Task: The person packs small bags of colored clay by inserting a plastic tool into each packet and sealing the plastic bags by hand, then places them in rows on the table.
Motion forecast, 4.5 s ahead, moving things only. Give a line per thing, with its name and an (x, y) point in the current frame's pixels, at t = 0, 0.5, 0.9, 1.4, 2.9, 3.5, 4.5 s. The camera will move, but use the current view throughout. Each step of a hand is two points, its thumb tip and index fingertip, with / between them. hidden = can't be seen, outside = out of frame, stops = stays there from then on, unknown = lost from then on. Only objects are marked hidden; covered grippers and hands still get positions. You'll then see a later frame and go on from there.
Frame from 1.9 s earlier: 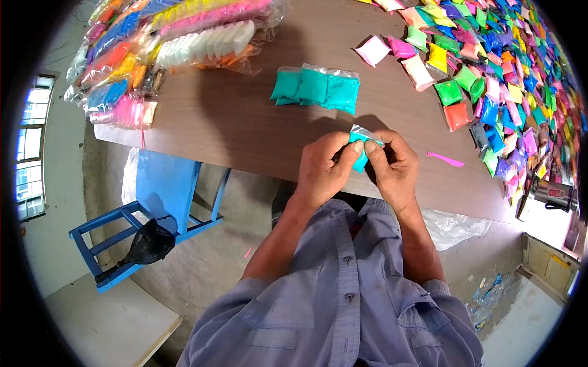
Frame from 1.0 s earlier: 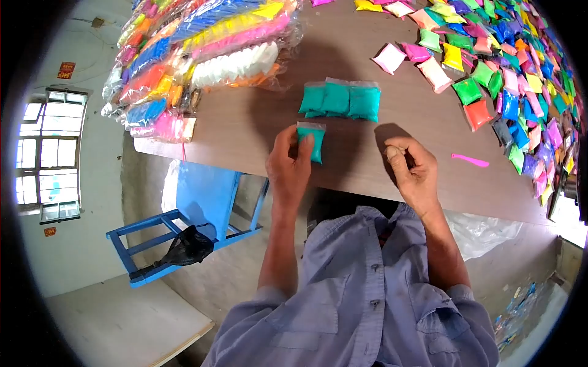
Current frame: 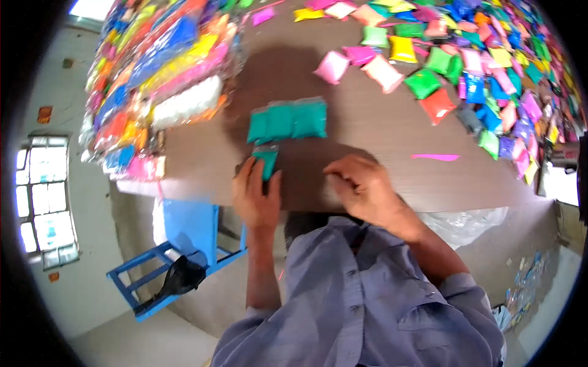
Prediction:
teal clay packet: (380, 10) (380, 10) (380, 10) (380, 10) (358, 168) (369, 169) (385, 161)
left hand: (274, 173)/(261, 162) (267, 183)/(247, 167) (310, 129)/(306, 129) (390, 21)/(382, 7) (336, 153)/(342, 152) (349, 176)/(349, 172) (357, 180)/(352, 187)
right hand: (334, 179)/(332, 173) (325, 179)/(324, 175) (318, 170)/(315, 166) (321, 168)/(319, 166) (363, 171)/(357, 162) (360, 166)/(359, 174) (371, 159)/(370, 172)

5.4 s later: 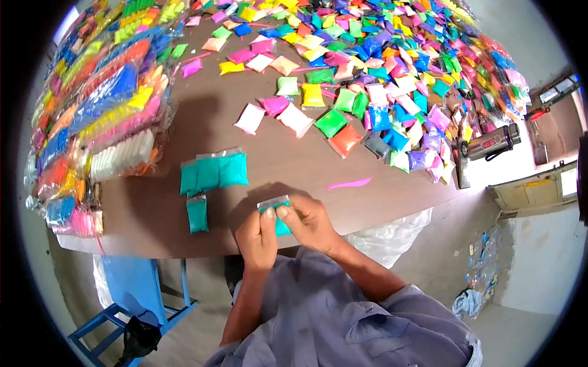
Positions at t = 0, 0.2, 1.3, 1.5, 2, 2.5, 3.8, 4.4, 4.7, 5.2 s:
teal clay packet: (277, 216) (276, 218) (309, 199) (309, 199) (309, 196) (308, 199) (302, 205) stops
left hand: (270, 210)/(271, 219) (267, 212)/(268, 221) (304, 193)/(298, 209) (306, 194)/(298, 206) (309, 197)/(300, 209) (303, 194)/(294, 207) (298, 193)/(288, 207) stops
right hand: (280, 209)/(280, 211) (281, 209)/(284, 213) (319, 189)/(318, 199) (316, 188)/(319, 200) (318, 186)/(317, 199) (315, 190)/(311, 196) (308, 195)/(305, 196) stops

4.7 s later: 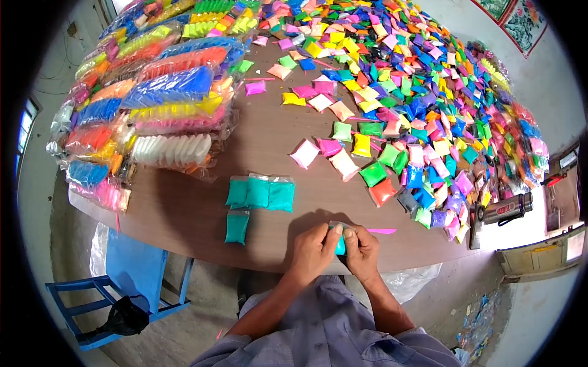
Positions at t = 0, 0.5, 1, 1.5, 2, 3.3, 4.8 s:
teal clay packet: (339, 239) (339, 239) (340, 238) (343, 235) (341, 237) (343, 226) (338, 229)
right hand: (346, 231)/(342, 231) (346, 231)/(342, 232) (348, 231)/(342, 232) (353, 229)/(345, 230) (350, 229)/(345, 233) (359, 226)/(350, 229) (351, 229)/(344, 221)

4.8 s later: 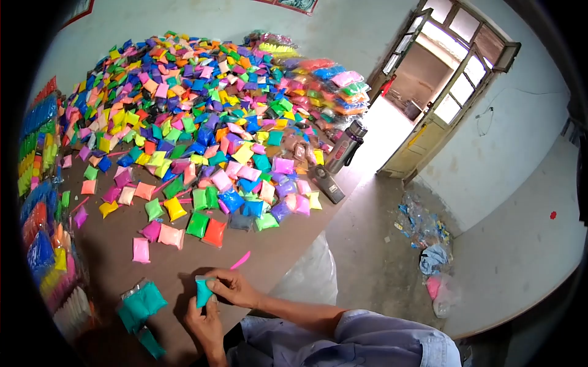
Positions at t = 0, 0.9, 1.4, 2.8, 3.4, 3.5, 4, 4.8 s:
left hand: (209, 297)/(208, 302) (210, 299)/(206, 304) (208, 299)/(207, 297) (201, 295)/(200, 293) stops
right hand: (210, 284)/(202, 281) (214, 291)/(204, 285) (213, 290)/(206, 286) (209, 293)/(204, 288) (208, 294)/(208, 291) stops

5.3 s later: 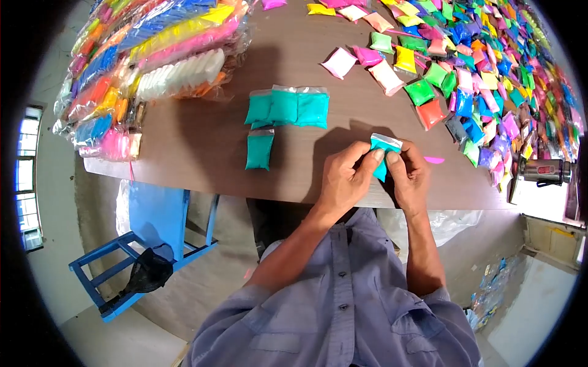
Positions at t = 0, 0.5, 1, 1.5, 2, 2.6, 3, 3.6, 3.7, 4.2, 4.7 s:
teal clay packet: (382, 155) (386, 151) (390, 148) (385, 143) (385, 144) (384, 154) (380, 162) (380, 166) stops
left hand: (380, 154)/(376, 152) (379, 157)/(377, 147) (383, 161)/(376, 150) (375, 154)/(372, 145) (374, 148)/(370, 137) (378, 153)/(374, 151) (379, 153)/(376, 155) (379, 153)/(377, 154) (375, 154)/(372, 156) (383, 156)/(379, 154) (381, 154)/(378, 150)
right hand: (392, 152)/(389, 144) (395, 152)/(393, 145) (401, 152)/(396, 144) (390, 154)/(391, 144) (403, 152)/(398, 140) (394, 157)/(390, 147) (390, 160)/(388, 154) stops

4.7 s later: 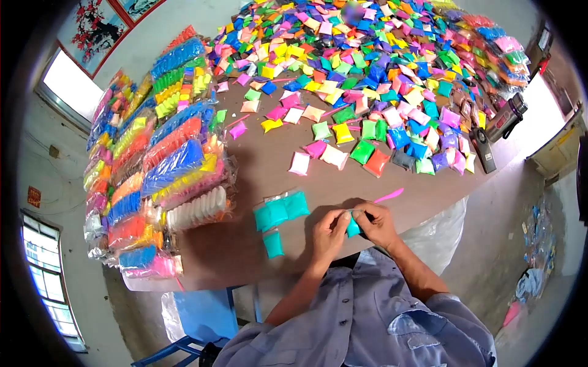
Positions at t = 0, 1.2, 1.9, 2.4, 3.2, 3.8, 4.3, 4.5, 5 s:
teal clay packet: (353, 223) (351, 215) (354, 211) (420, 183) (418, 183) (417, 184) (358, 226) (352, 229) (353, 229)
pink plastic clay tool: (389, 196) (389, 196) (389, 196) (389, 195) (335, 230) (377, 242) (323, 246) (324, 246) (332, 240)
left hand: (347, 215)/(346, 212) (349, 221)/(347, 219) (350, 226)/(349, 217) (378, 212)/(373, 205) (329, 244)/(329, 237) (368, 254)/(370, 245) (323, 261)/(321, 255) (321, 260)/(319, 253) (329, 248)/(327, 244)
right hand: (356, 212)/(353, 213) (356, 215)/(351, 208) (359, 211)/(355, 203) (425, 181)/(423, 177) (424, 180)/(421, 178) (423, 181)/(422, 177) (365, 224)/(364, 214) (359, 227)/(358, 211) (360, 233)/(358, 225)

